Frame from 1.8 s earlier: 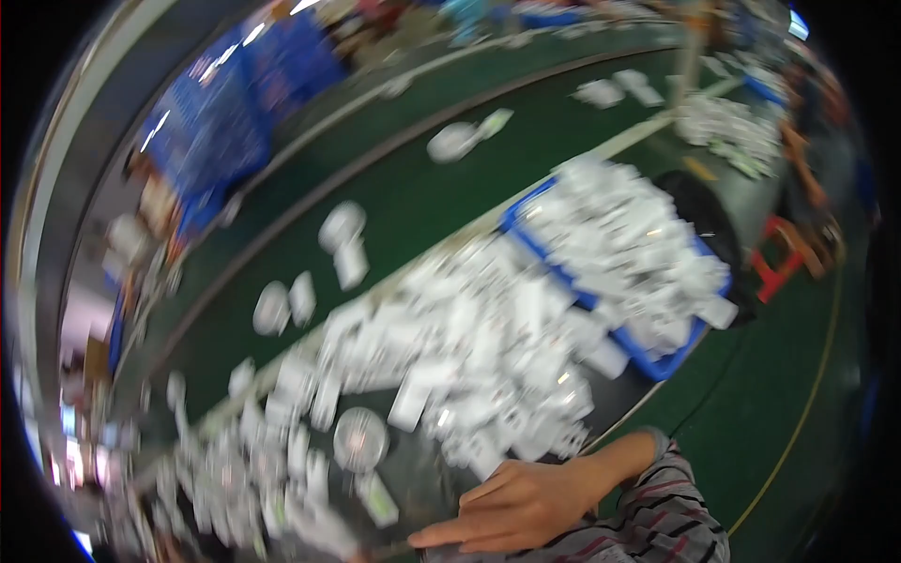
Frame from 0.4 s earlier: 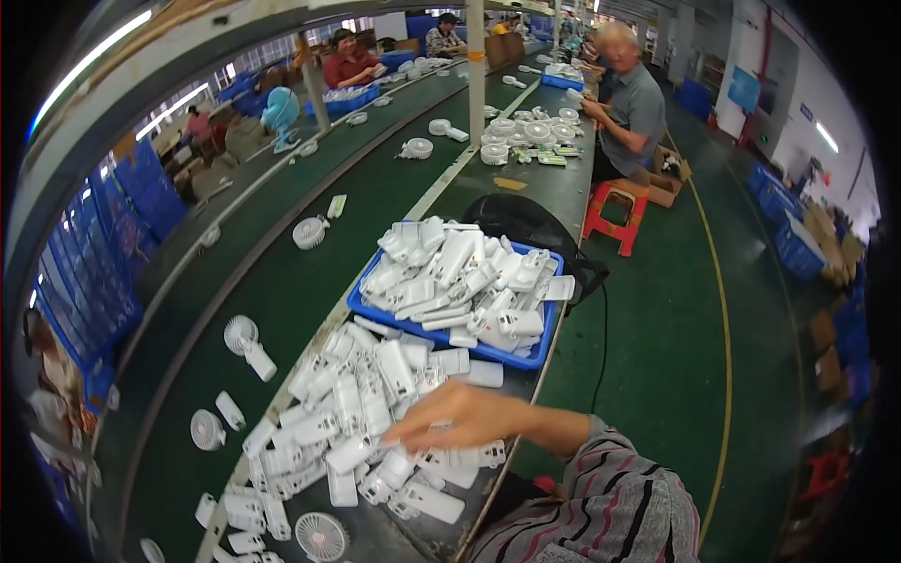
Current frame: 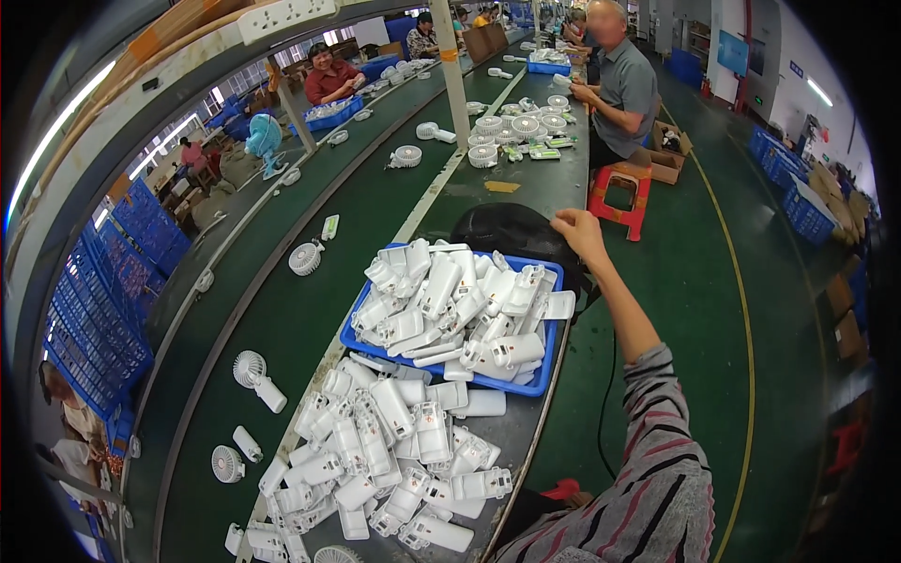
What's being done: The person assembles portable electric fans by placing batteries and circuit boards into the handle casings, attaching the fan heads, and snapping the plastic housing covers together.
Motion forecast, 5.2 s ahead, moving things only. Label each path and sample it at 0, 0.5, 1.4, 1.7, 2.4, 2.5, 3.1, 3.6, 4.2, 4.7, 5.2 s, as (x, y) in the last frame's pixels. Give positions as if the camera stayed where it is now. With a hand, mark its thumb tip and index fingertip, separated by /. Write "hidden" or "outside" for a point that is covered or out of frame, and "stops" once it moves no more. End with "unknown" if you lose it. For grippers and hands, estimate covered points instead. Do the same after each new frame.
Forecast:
black bag: (512, 232) (510, 229) (495, 221) (487, 221) (496, 224) (490, 224) (480, 224) stops
right hand: (550, 224)/(557, 216) (532, 211)/(533, 212) (524, 199)/(521, 191) (543, 234)/(540, 229) (557, 236)/(561, 221) (551, 242)/(557, 233) (544, 251)/(549, 244) (534, 198)/(531, 191) (465, 484)/(491, 476) (465, 465)/(494, 461) (465, 466)/(495, 462)

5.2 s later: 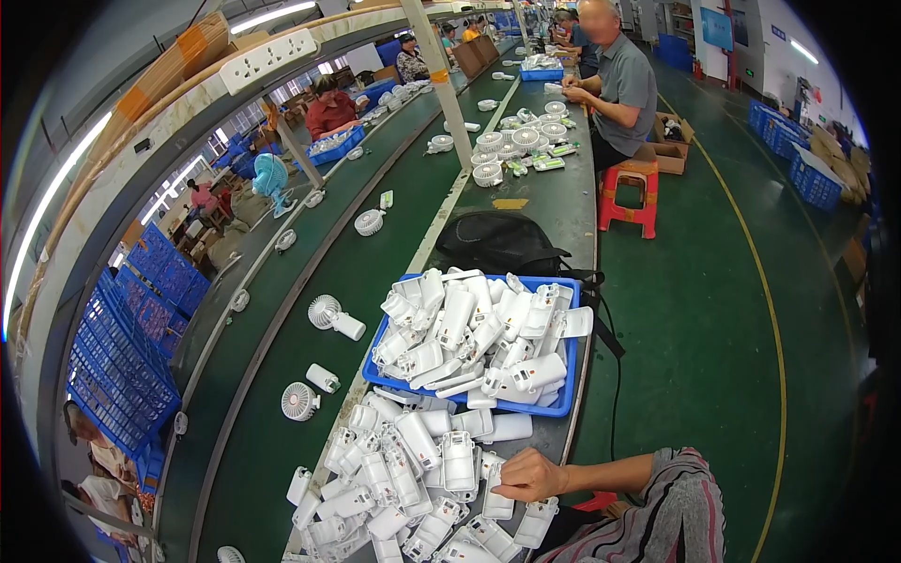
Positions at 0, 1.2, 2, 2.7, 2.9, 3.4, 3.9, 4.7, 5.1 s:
right hand: (496, 489)/(526, 483) (495, 487)/(518, 483) outside/(373, 560) outside/(396, 543) outside outside/(399, 548) outside outside outside

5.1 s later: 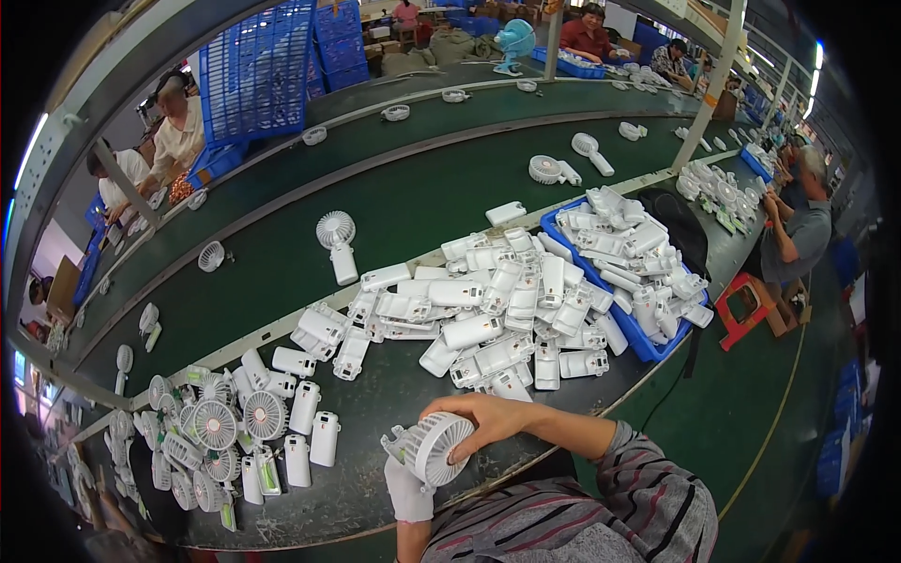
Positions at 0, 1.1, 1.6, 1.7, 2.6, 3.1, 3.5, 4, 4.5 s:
round white fan head: (442, 448) (449, 393) (447, 403) (440, 405) (415, 398) (412, 387) (401, 385) stops
handle casing with green battery: (400, 446) (464, 463) (468, 477) (467, 480) (463, 455) (463, 431) (446, 416) hidden hidden
left hand: (412, 443)/(418, 434) (456, 451)/(458, 435) (444, 445)/(462, 439) (441, 441)/(462, 440) (428, 434)/(438, 422) (424, 419)/(440, 414) (415, 412)/(436, 411) (420, 415)/(433, 410) (415, 410)/(430, 406)
right hand: (455, 463)/(419, 427) (440, 395)/(431, 366) (433, 408)/(426, 385) (428, 411)/(420, 389) (444, 437)/(436, 428) (443, 406)/(428, 393) unknown

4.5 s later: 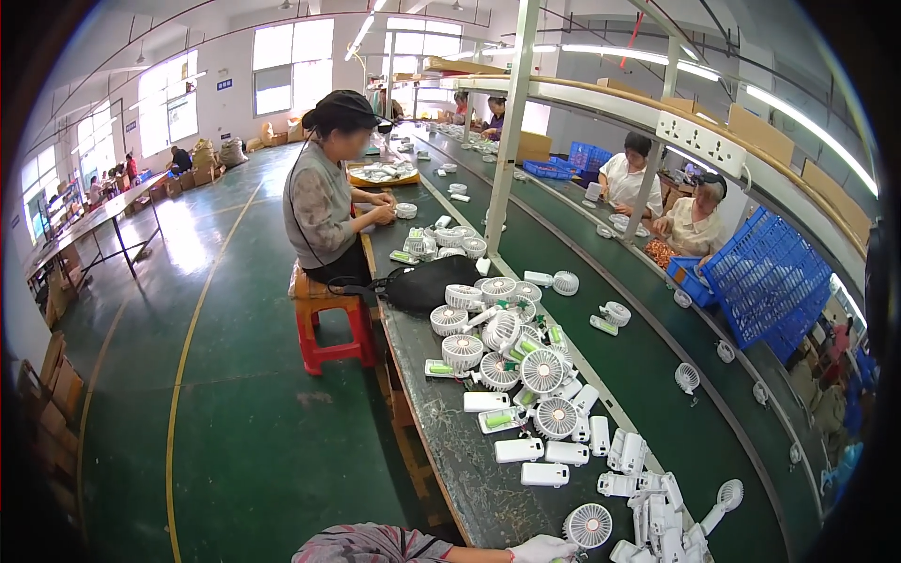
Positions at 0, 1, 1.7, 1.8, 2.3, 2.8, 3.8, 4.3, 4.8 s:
round white fan head: (588, 525) (588, 529) (584, 528) (585, 529) (589, 527) (577, 523) (573, 529) (572, 529) (576, 541)
left hand: (576, 541)/(577, 552) (573, 550)/(572, 560) (566, 548)/(566, 558) (567, 548)/(568, 559) (571, 545)/(570, 559) (555, 544)/(558, 552) (551, 549)/(556, 556) (551, 548)/(557, 559) (552, 558)/outside
right hand: outside outside outside outside outside/(584, 562) (566, 562)/(575, 554) outside outside outside

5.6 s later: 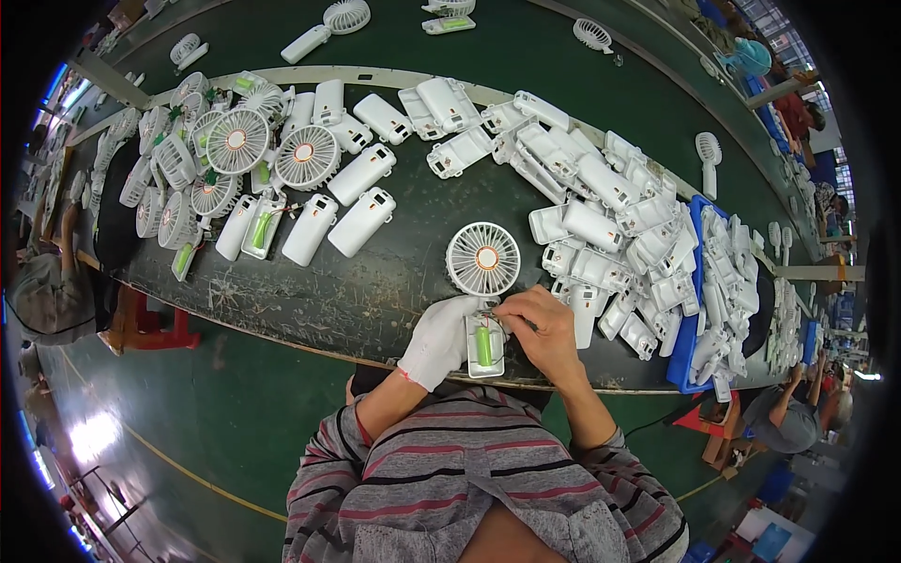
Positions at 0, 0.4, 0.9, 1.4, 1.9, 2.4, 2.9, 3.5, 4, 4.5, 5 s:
round white fan head: (484, 259) (484, 258) (487, 259) (488, 261) (470, 247) (457, 247) (465, 245) (471, 246) (454, 235) (444, 238) (432, 233)
handle casing with green battery: (484, 345) (485, 344) (491, 345) (492, 348) (485, 337) (488, 325) (493, 326) (487, 333) (483, 318) (475, 320) (457, 314)
left hand: (474, 299)/(490, 299) (478, 304)/(492, 301) (483, 312)/(496, 302) (488, 324)/(498, 312) (480, 292)/(490, 291) (477, 286)/(485, 278) (481, 287)/(487, 282) (479, 288)/(492, 286) (468, 275)/(484, 272) (462, 277)/(478, 272) (442, 269)/(457, 268)
right hand: (506, 314)/(503, 307) (508, 325)/(497, 315) (514, 324)/(502, 317) (501, 321)/(506, 319) (492, 318)/(502, 310) (497, 310)/(504, 308) (503, 300)/(515, 301) (500, 318)/(509, 306) outside (636, 543)/(609, 534) (753, 422)/(777, 399)

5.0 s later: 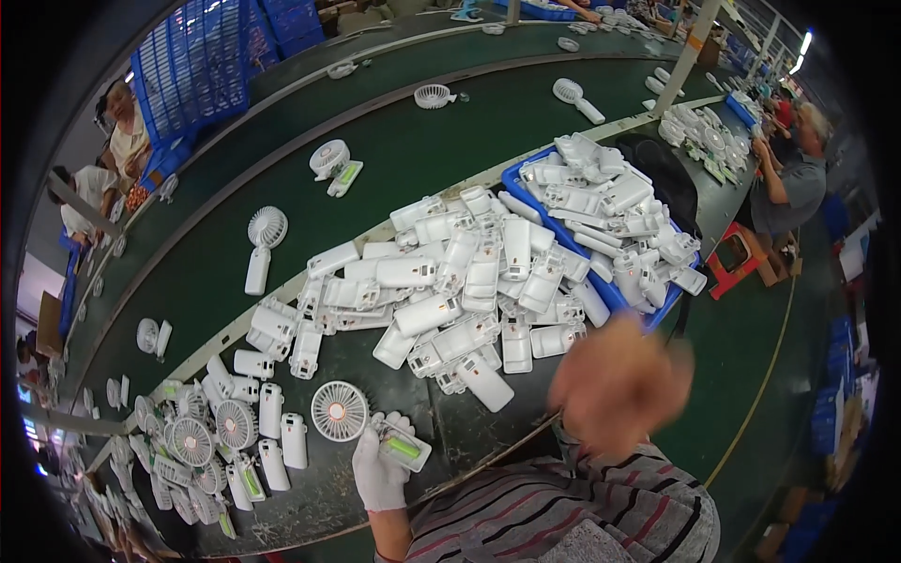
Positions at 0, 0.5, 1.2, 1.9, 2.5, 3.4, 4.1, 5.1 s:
round white fan head: (339, 411) (340, 409) (348, 399) (348, 399) (354, 398) (369, 388) (375, 386) (381, 388)
handle casing with green battery: (403, 448) (404, 444) (413, 432) (412, 429) (406, 422) (420, 414) (426, 411) (431, 409)
white plastic handle cover: (396, 343) (396, 343) (396, 344) (409, 388) (404, 411) (418, 406) (424, 404) (428, 403)
left hand: (364, 429)/(378, 417) (372, 426)/(382, 412) (390, 421)/(392, 405) (363, 417)/(388, 402) (370, 408)/(388, 392) (414, 403)/(417, 388) (419, 400)/(421, 386) (423, 395)/(423, 382)
right hand: (623, 421)/(627, 384) (417, 385)/(401, 359) (411, 359)/(380, 341) (426, 399)/(407, 373) (420, 420)/(396, 395) (435, 421)/(414, 395) (444, 418)/(419, 392) (449, 420)/(423, 395)

